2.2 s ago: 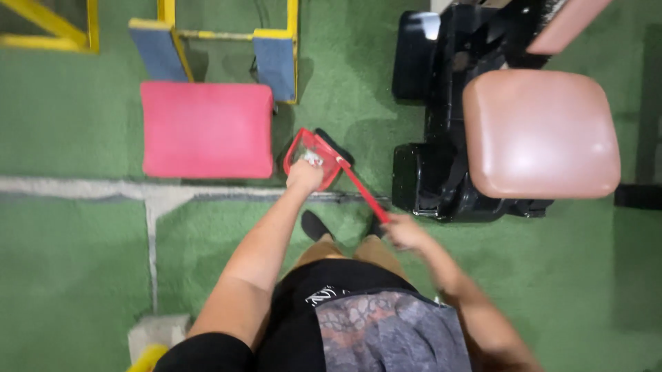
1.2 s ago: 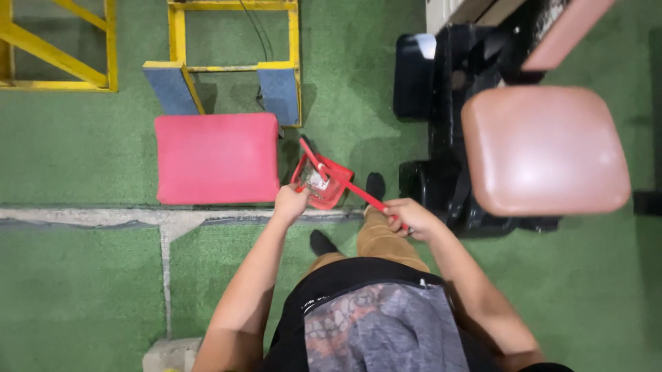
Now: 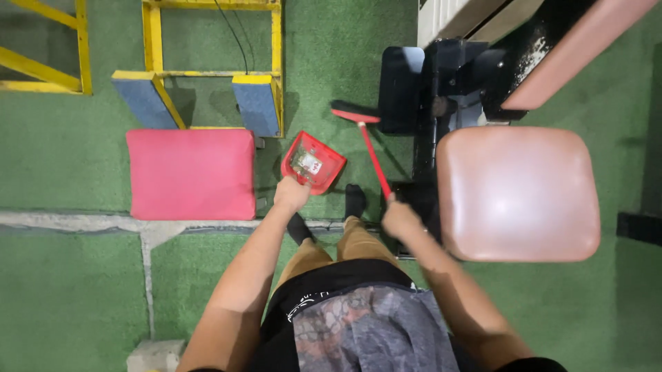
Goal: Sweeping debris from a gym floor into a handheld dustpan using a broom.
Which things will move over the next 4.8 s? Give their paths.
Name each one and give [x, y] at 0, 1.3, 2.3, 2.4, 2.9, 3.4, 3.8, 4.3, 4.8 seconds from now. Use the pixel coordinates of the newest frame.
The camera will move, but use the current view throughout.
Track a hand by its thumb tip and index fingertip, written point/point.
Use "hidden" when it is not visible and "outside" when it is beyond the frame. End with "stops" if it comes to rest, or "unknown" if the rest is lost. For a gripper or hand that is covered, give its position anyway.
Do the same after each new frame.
red long-handled dustpan: [312, 163] [288, 179] [295, 138] [296, 136] [298, 136] [299, 143] [298, 152] [294, 160] [292, 165]
red broom with black bristles: [371, 150] [330, 191] [339, 131] [336, 110] [331, 99] [347, 99] [335, 142] [332, 126] [351, 175]
left hand: [308, 183]/[299, 183] [283, 189]/[283, 189] [287, 151]/[284, 160] [283, 146]/[283, 158] [287, 144]/[284, 156] [292, 149]/[285, 159] [292, 158]/[288, 167] [293, 163]/[290, 170] [282, 183]/[283, 184]
right hand: [391, 209]/[393, 193] [366, 230]/[362, 221] [386, 151]/[381, 152] [399, 110]/[389, 110] [375, 132]/[368, 126] [403, 112]/[393, 104] [378, 172]/[368, 164] [369, 162]/[364, 153] [409, 202]/[402, 187]

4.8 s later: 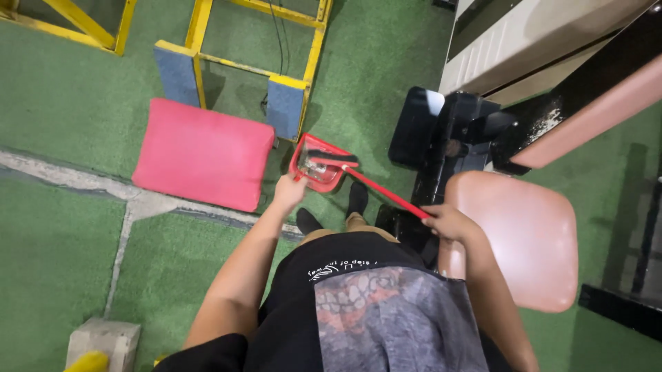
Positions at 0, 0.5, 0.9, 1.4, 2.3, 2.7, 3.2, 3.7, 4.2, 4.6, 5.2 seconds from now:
red long-handled dustpan: [320, 163] [334, 102] [347, 57] [343, 55] [354, 62] [358, 58] [361, 51] [358, 46] [356, 46] [359, 53] [348, 63]
red broom with black bristles: [372, 185] [393, 127] [421, 132] [398, 155] [423, 73] [444, 39] [402, 67] [426, 24] [387, 78] [420, 55] [384, 70]
left hand: [307, 178]/[306, 180] [304, 178]/[300, 161] [310, 194]/[304, 167] [306, 173]/[297, 152] [334, 108]/[327, 97] [344, 80]/[338, 81] [351, 50]/[339, 59] [358, 52]/[346, 62] [364, 52]/[354, 62] [360, 60]/[348, 69] [349, 73]/[348, 83]
right hand: [423, 221]/[417, 207] [417, 176]/[412, 176] [433, 184]/[432, 181] [419, 194]/[421, 198] [445, 106]/[446, 111] [441, 75]/[445, 77] [431, 111]/[423, 111] [422, 71]/[420, 75] [429, 120]/[420, 112] [408, 102]/[405, 96] [390, 127]/[388, 120]

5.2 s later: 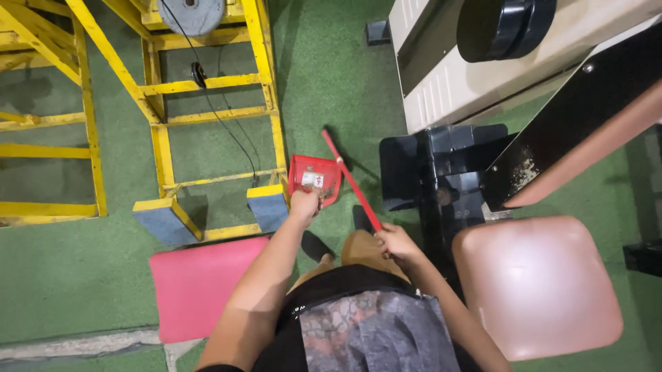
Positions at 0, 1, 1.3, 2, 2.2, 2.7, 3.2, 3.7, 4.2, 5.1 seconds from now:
red long-handled dustpan: [314, 181] [322, 109] [328, 103] [329, 101] [327, 101] [321, 70] [305, 51] [296, 34] [292, 13] outside
red broom with black bristles: [351, 181] [384, 97] [363, 127] [377, 95] [361, 122] [393, 60] [331, 69] [355, 28] [311, 17] outside
left hand: [319, 189]/[322, 198] [326, 141]/[323, 144] [332, 119]/[330, 133] [327, 116]/[326, 128] [323, 114]/[321, 125] [317, 85]/[311, 99] [298, 62]/[292, 74] [288, 43]/[282, 52] [283, 18]/[279, 29] outside
right hand: [377, 236]/[373, 225] [394, 128]/[397, 133] [391, 163]/[387, 160] [386, 141]/[381, 138] [391, 154]/[383, 151] [402, 100]/[401, 99] [348, 105]/[345, 104] [357, 66]/[357, 65] [335, 49]/[336, 49] outside

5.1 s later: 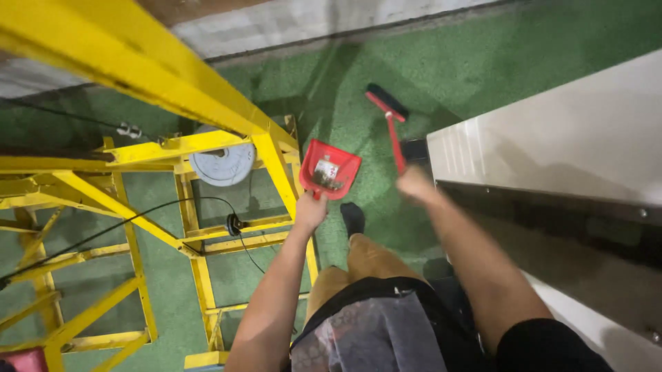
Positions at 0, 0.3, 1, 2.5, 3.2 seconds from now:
red long-handled dustpan: [329, 170] [330, 163] [328, 165] [327, 136] [327, 131]
red broom with black bristles: [393, 134] [363, 186] [362, 139] [355, 63] [354, 57]
left hand: [325, 193]/[322, 195] [325, 175]/[318, 180] [322, 187]/[319, 192] [326, 163]/[325, 172] [326, 152]/[329, 160]
right hand: [401, 182]/[400, 183] [393, 224]/[384, 216] [382, 194]/[382, 183] [388, 99]/[384, 99] [407, 70]/[405, 76]

